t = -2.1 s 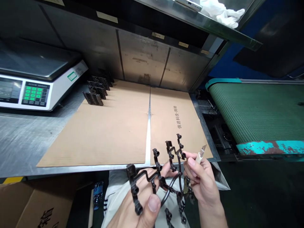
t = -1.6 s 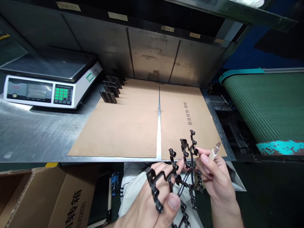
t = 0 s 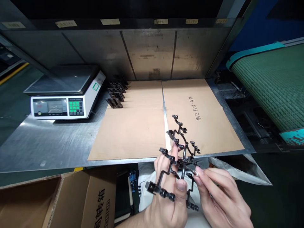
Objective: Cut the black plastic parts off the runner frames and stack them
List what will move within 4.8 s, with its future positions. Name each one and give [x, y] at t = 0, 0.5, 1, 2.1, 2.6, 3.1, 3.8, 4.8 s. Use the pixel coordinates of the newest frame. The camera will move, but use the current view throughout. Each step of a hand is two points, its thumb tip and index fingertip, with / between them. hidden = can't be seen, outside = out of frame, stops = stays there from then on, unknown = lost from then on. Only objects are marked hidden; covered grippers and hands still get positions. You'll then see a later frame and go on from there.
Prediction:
black plastic runner frame: [180, 163] [180, 164] [180, 163] [177, 163] [177, 162] [171, 165] [170, 154] [173, 158]
white craft knife: [196, 173] [193, 171] [193, 170] [190, 169] [190, 168] [223, 175] [215, 170] [212, 170]
left hand: [181, 185]/[174, 150] [183, 184]/[176, 151] [182, 181]/[177, 150] [173, 175]/[170, 149] [174, 175]/[171, 149] [157, 159]/[164, 142] [157, 144]/[171, 139] [155, 143]/[177, 141]
right hand: [197, 177]/[198, 172] [196, 176]/[197, 171] [194, 176]/[195, 171] [193, 176]/[194, 170] [194, 176]/[194, 170] [226, 172]/[233, 166] [215, 156]/[212, 151] [210, 156]/[209, 151]

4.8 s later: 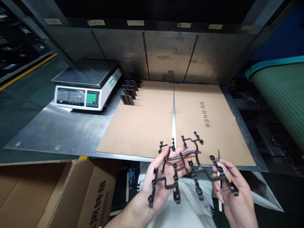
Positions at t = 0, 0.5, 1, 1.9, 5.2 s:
black plastic runner frame: [181, 162] [186, 172] [196, 183] [199, 193] [198, 193]
white craft knife: [220, 182] [223, 174] [233, 165] [231, 168] [227, 168]
left hand: [164, 144]/[187, 146] [170, 155]/[187, 150] [183, 169]/[192, 160] [188, 181]/[198, 167] [203, 199]/[209, 175]
right hand: [220, 167]/[218, 162] [225, 167]/[217, 162] [231, 171]/[223, 167] [219, 178]/[235, 172] [218, 176]/[225, 173]

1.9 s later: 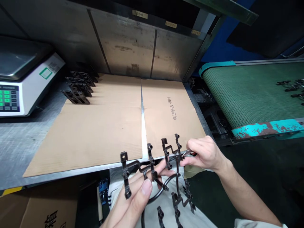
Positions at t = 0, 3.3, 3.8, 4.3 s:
black plastic runner frame: [161, 186] [160, 186] [155, 183] [150, 179]
white craft knife: [188, 153] [185, 155] [184, 155] [180, 154]
left hand: [149, 179]/[162, 161] [166, 190]/[168, 166] unknown
right hand: [180, 165]/[193, 156] [178, 164]/[186, 159] [176, 162]/[185, 158] [174, 157]/[182, 157]

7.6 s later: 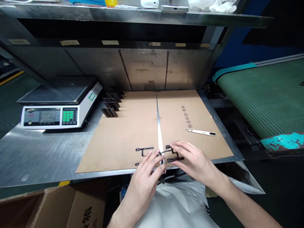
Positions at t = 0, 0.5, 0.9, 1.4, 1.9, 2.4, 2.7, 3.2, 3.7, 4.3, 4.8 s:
black plastic runner frame: [159, 162] [161, 163] [161, 165] [160, 166] [154, 164] [153, 160] [160, 168] [164, 170] [163, 173] [165, 171] [151, 165]
stack of black plastic parts: [175, 154] [176, 156] [175, 157] [175, 160] [176, 157] [177, 155] [169, 156] [170, 158] [171, 161] [171, 159] [174, 158]
left hand: [158, 170]/[166, 168] [161, 173]/[169, 170] [163, 176]/[169, 173] [158, 176]/[167, 178] [156, 170]/[163, 168] [143, 168]/[150, 163] [155, 172]/[161, 168] [161, 175]/[164, 175] [156, 177]/[162, 179] [163, 173]/[166, 172] [146, 165]/[151, 165]
right hand: [175, 160]/[169, 146] [176, 164]/[171, 150] [175, 166]/[169, 152] [176, 168]/[169, 154] [176, 165]/[171, 149] [175, 163]/[175, 145] [171, 163]/[163, 147] [173, 164]/[166, 151] [174, 166]/[167, 154] [171, 165]/[166, 156] [176, 165]/[169, 151]

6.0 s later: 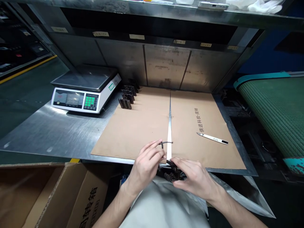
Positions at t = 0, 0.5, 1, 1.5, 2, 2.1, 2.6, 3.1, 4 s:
black plastic runner frame: [163, 152] [166, 154] [163, 161] [241, 207] hidden hidden hidden hidden hidden
stack of black plastic parts: [175, 171] [172, 173] [193, 163] [293, 224] [265, 226] [235, 200] [164, 151] [177, 143] [153, 148]
left hand: [160, 156]/[167, 158] [164, 159]/[169, 159] [159, 163]/[162, 163] [242, 203]/[243, 207] outside/[265, 213] [248, 226]/[239, 197] [164, 157]/[168, 149] [175, 144]/[171, 123] [150, 147]/[149, 146]
right hand: [178, 178]/[169, 164] [177, 177]/[169, 167] [193, 169]/[198, 153] [278, 219]/[290, 218] [254, 224]/[272, 226] [234, 203]/[253, 199] [172, 154]/[169, 149] [191, 153]/[192, 138] [154, 154]/[153, 139]

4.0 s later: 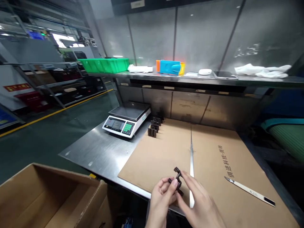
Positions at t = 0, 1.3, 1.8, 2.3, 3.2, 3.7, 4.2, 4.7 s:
stack of black plastic parts: [176, 182] [147, 139] stops
black plastic runner frame: outside outside outside [198, 182] [190, 185] [189, 196] [188, 198] [186, 198]
right hand: [180, 190]/[179, 171] [171, 169]/[171, 171] outside [211, 181]/[203, 184] [213, 193]/[208, 173] [217, 205]/[212, 181] [214, 203]/[208, 179] [209, 201]/[201, 181]

